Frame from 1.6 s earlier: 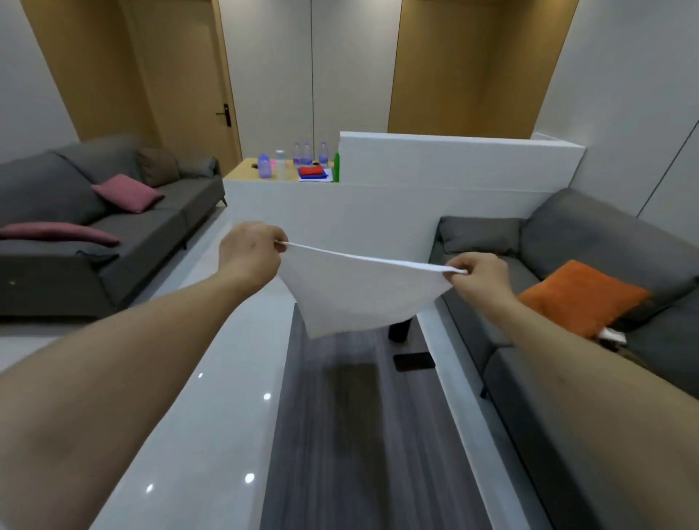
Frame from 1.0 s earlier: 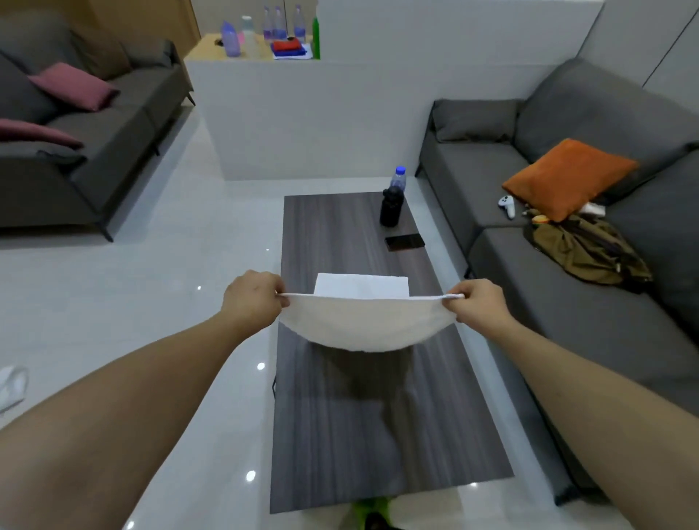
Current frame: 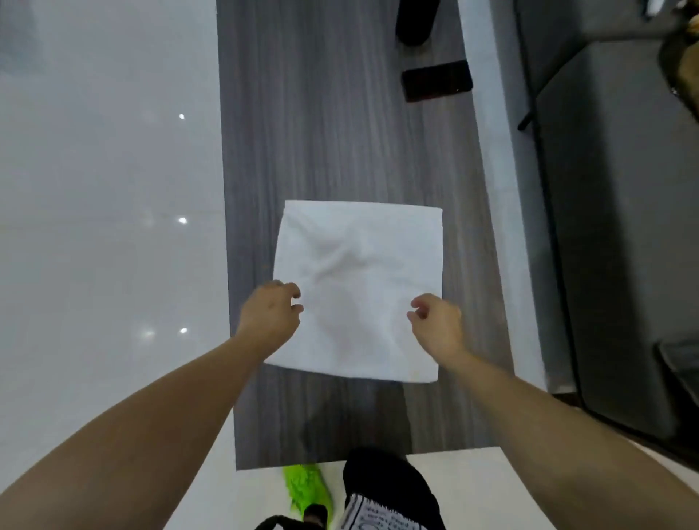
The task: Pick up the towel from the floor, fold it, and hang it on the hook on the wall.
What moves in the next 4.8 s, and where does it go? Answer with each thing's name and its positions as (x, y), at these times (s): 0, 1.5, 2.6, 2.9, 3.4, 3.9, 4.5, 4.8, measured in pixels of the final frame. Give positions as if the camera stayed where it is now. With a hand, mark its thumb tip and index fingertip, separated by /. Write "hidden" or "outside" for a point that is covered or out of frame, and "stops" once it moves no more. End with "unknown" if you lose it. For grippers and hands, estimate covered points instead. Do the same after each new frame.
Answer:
white towel: (358, 291) outside hidden hidden hidden hidden hidden hidden
right hand: (413, 313)/(413, 307) outside unknown

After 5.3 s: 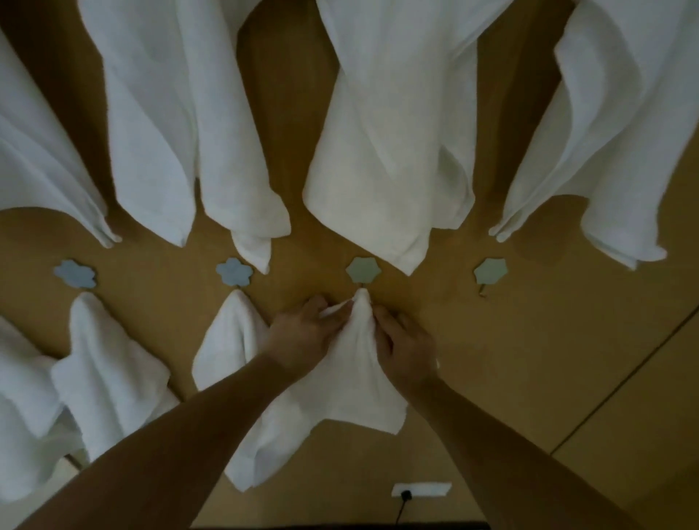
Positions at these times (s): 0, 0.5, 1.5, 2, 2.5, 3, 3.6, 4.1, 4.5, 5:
white towel: (344, 377) (365, 396) (299, 414) hidden hidden hidden hidden hidden hidden hidden
left hand: (338, 322)/(348, 303) (343, 340)/(356, 334) outside/(507, 514) unknown
right hand: (382, 322)/(378, 307) (377, 340)/(364, 346) outside unknown

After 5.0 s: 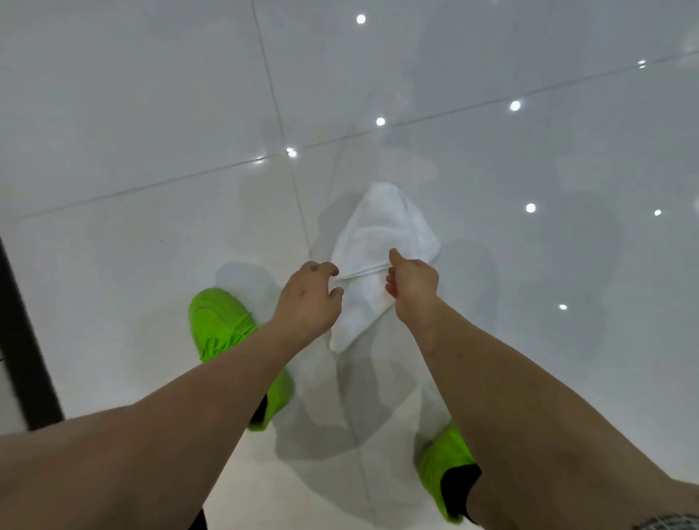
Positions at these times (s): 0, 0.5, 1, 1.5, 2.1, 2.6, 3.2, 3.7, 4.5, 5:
white towel: (377, 251) (445, 293) hidden hidden hidden hidden hidden hidden hidden hidden
left hand: (336, 287)/(333, 271) (419, 279)/(408, 210) unknown
right hand: (388, 255)/(389, 267) (601, 256)/(625, 273) unknown

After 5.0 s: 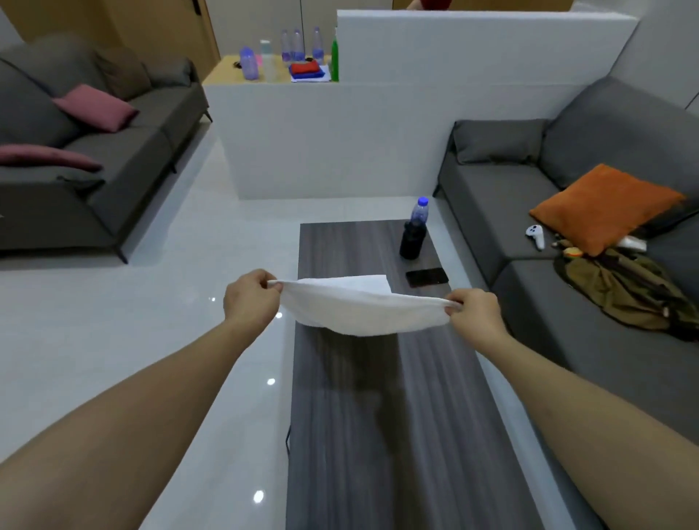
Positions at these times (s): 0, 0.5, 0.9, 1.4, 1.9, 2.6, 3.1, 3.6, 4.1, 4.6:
white towel: (358, 306) (330, 486) (336, 455) (350, 388) (347, 395) (343, 377) (212, 434) outside hidden hidden
left hand: (273, 282)/(277, 285) (239, 473)/(246, 478) (253, 412)/(256, 415) (300, 359)/(297, 354) (308, 475)/(310, 470) (291, 402)/(295, 395) (107, 337)/(121, 332) outside unknown
right hand: (453, 312)/(444, 311) (457, 518)/(446, 509) (436, 437)/(433, 440) (404, 369)/(405, 362) (383, 474)/(381, 469) (391, 413)/(385, 408) (300, 328)/(282, 337) outside unknown

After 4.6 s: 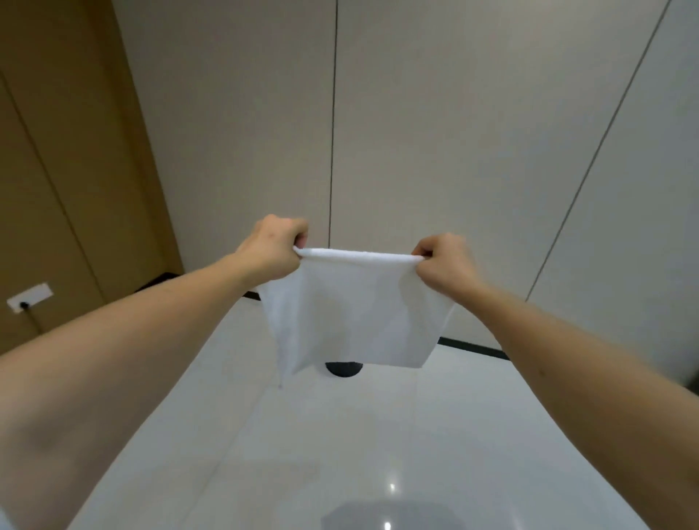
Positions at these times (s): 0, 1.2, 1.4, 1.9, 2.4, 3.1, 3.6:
white towel: (352, 309) (58, 230) (37, 212) outside outside outside outside
left hand: (286, 249)/(296, 246) (5, 198)/(10, 199) outside outside outside outside outside
right hand: (433, 266)/(412, 263) (62, 194)/(59, 194) (42, 181)/(36, 181) outside outside outside outside

